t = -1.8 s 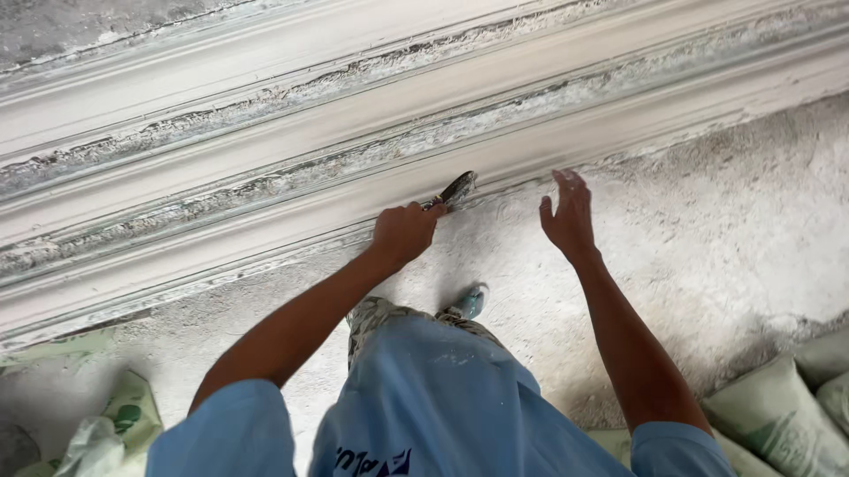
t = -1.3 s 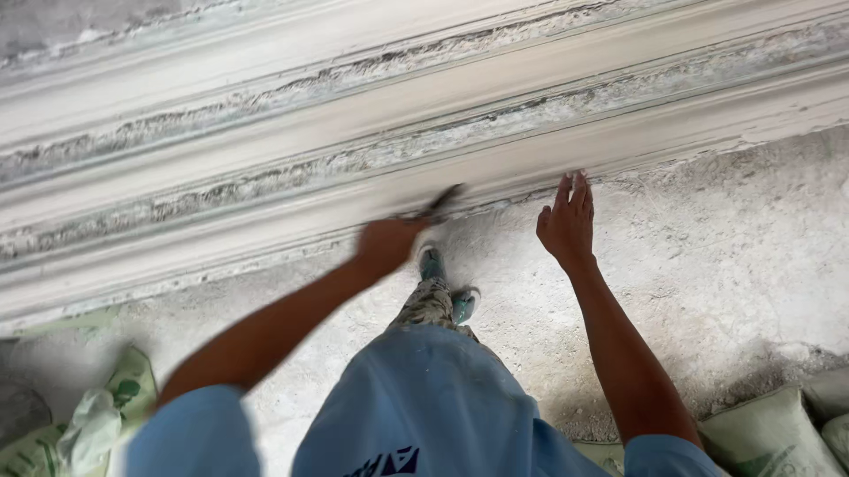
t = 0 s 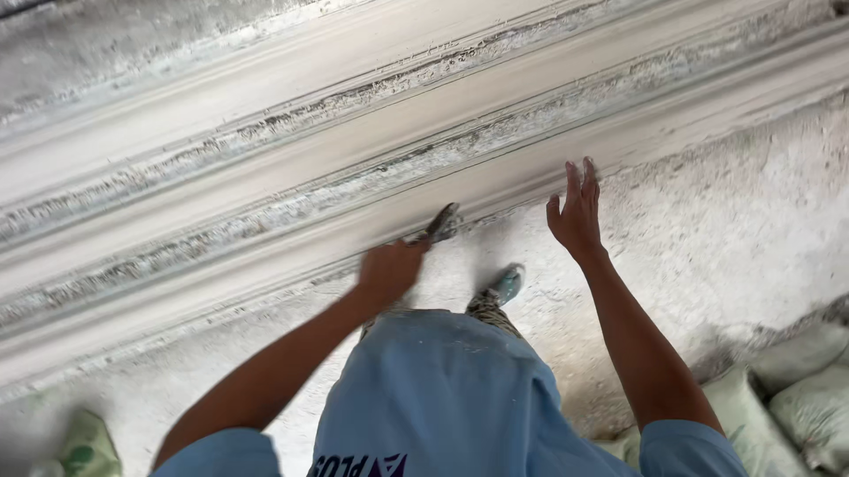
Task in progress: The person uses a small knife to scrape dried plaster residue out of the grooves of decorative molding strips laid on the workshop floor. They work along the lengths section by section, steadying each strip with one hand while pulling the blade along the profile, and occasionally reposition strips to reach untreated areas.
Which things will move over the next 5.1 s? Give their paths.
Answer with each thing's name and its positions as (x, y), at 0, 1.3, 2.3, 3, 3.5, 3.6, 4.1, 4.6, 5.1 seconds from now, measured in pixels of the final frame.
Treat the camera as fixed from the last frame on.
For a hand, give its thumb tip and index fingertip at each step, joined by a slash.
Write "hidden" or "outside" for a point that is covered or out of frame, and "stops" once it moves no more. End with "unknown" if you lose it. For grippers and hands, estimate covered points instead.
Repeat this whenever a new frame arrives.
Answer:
small putty knife with purple handle: (432, 228) (488, 207) (502, 201) (521, 189) (576, 175) (574, 178) (578, 180) (627, 163) (625, 159)
left hand: (416, 254)/(425, 244) (465, 238)/(478, 218) (483, 234)/(494, 221) (512, 213)/(522, 200) (554, 206)/(562, 191) (560, 206)/(567, 192) (576, 209)/(584, 194) (602, 196)/(608, 183) (609, 190)/(616, 175)
right hand: (554, 196)/(570, 160) (587, 186)/(601, 147) (599, 192)/(605, 151) (674, 162)/(686, 125) (695, 138)/(717, 91) (700, 141)/(714, 96) (715, 142)/(714, 100) (718, 145)/(710, 105) (706, 145)/(705, 103)

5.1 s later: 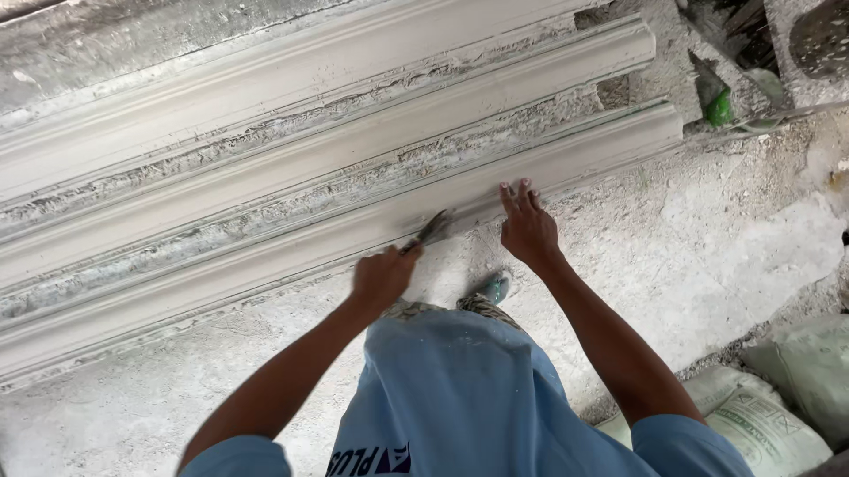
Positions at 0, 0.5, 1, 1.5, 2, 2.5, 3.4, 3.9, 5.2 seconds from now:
small putty knife with purple handle: (423, 235) (418, 237) (474, 215) (484, 208) (477, 214) (500, 211) (525, 194) (561, 181) (658, 147)
left hand: (404, 265)/(416, 249) (418, 259)/(429, 245) (455, 245)/(465, 231) (466, 235)/(474, 224) (473, 236)/(481, 223) (484, 240)/(496, 224) (519, 219)/(528, 206) (550, 207)/(559, 197) (647, 169)/(648, 169)
right hand: (510, 220)/(506, 180) (531, 215)/(525, 187) (560, 229)/(565, 204) (571, 209)/(590, 186) (583, 202)/(599, 183) (611, 195)/(613, 187) (653, 146)/(651, 132) (650, 164)/(648, 145) (656, 164)/(653, 138)

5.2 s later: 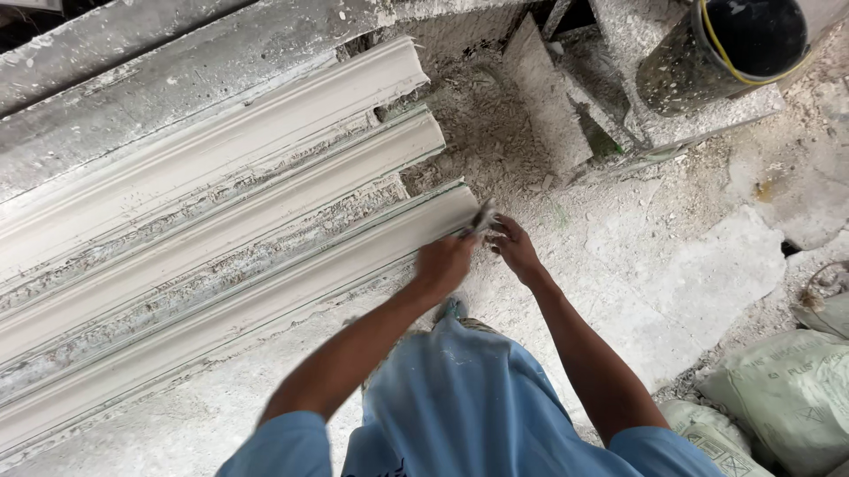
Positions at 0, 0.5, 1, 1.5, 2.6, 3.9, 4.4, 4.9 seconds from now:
small putty knife with purple handle: (475, 223) (411, 312) (329, 367) outside outside outside outside outside
left hand: (466, 246)/(472, 243) (410, 330)/(400, 306) (338, 384)/(321, 373) outside outside outside outside outside
right hand: (491, 233)/(489, 206) (515, 263)/(514, 259) (481, 182)/(481, 172) (274, 351)/(276, 341) outside outside outside outside

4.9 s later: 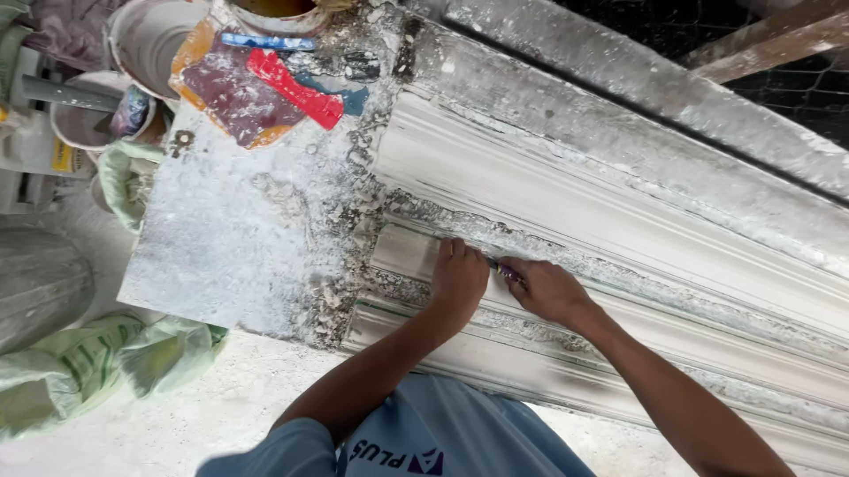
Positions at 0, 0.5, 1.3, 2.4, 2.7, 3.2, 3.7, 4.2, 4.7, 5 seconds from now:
small putty knife with purple handle: (496, 265) (476, 260) (445, 250) (410, 238) (473, 249) (465, 242) (363, 237) (314, 285) (158, 250) (204, 267)
left hand: (472, 270)/(467, 259) (455, 272)/(448, 262) (422, 256)/(422, 256) (398, 242)/(402, 236) (421, 253)/(409, 224) (406, 268)/(395, 237) (375, 261)/(388, 254) (321, 303)/(295, 280) (139, 233)/(134, 226) (219, 253)/(231, 251)
right hand: (508, 282)/(500, 265) (489, 277)/(479, 252) (456, 270)/(446, 244) (429, 259)/(422, 239) (480, 265)/(473, 252) (470, 258)/(465, 246) (388, 273)/(384, 239) (411, 313)/(406, 294) (412, 317)/(413, 299) (422, 315)/(427, 298)

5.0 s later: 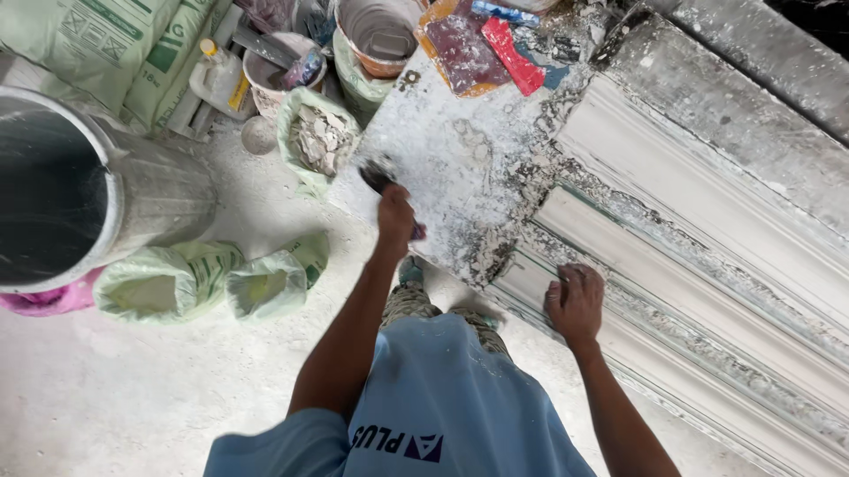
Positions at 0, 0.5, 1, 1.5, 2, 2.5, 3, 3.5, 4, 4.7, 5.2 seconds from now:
small putty knife with purple handle: (386, 191) (361, 171) (475, 193) (596, 208) (640, 244) (574, 212) (589, 223) (594, 227) (610, 227) (625, 226) (718, 302)
left hand: (402, 182)/(410, 183) (376, 202)/(360, 172) (456, 219)/(455, 195) (575, 211)/(585, 203) (617, 246)/(617, 251) (549, 205)/(571, 208) (561, 216)/(588, 219) (571, 221)/(589, 224) (589, 225)/(591, 216) (614, 227)/(619, 217) (701, 302)/(706, 299)
right hand: (554, 283)/(561, 269) (558, 280)/(566, 267) (562, 289)/(567, 276) (658, 331)/(685, 325) (646, 334)/(670, 324) (638, 335)/(663, 322) (641, 333)/(664, 320) (640, 333)/(662, 320) (642, 333)/(668, 320) (718, 372)/(749, 367) (759, 386)/(788, 378)

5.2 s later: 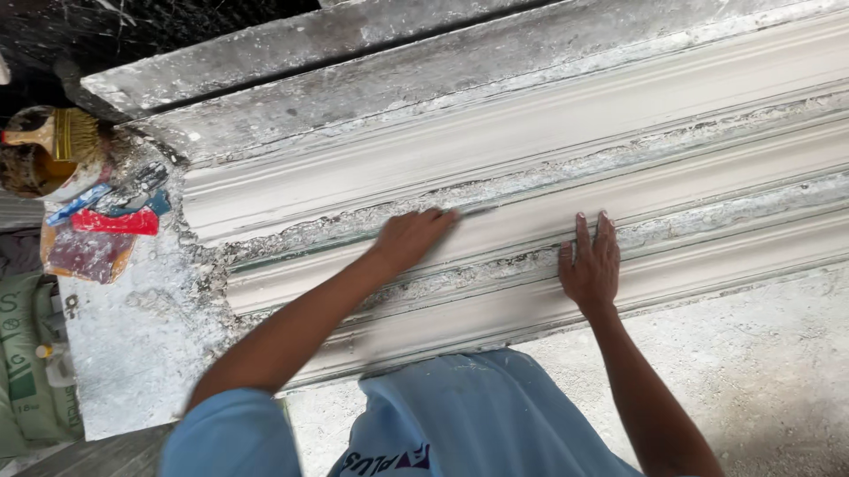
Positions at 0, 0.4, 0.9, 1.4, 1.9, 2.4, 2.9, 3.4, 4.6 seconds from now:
small putty knife with purple handle: (459, 216) (383, 242) (402, 239) (422, 235) (413, 241) (411, 240) (425, 236) (456, 223) (426, 218)
left hand: (443, 231)/(451, 221) (343, 262)/(365, 237) (369, 263)/(388, 245) (382, 257)/(404, 239) (383, 262)/(400, 240) (376, 264)/(396, 241) (384, 258)/(409, 238) (433, 237)/(444, 222) (408, 226)/(417, 219)

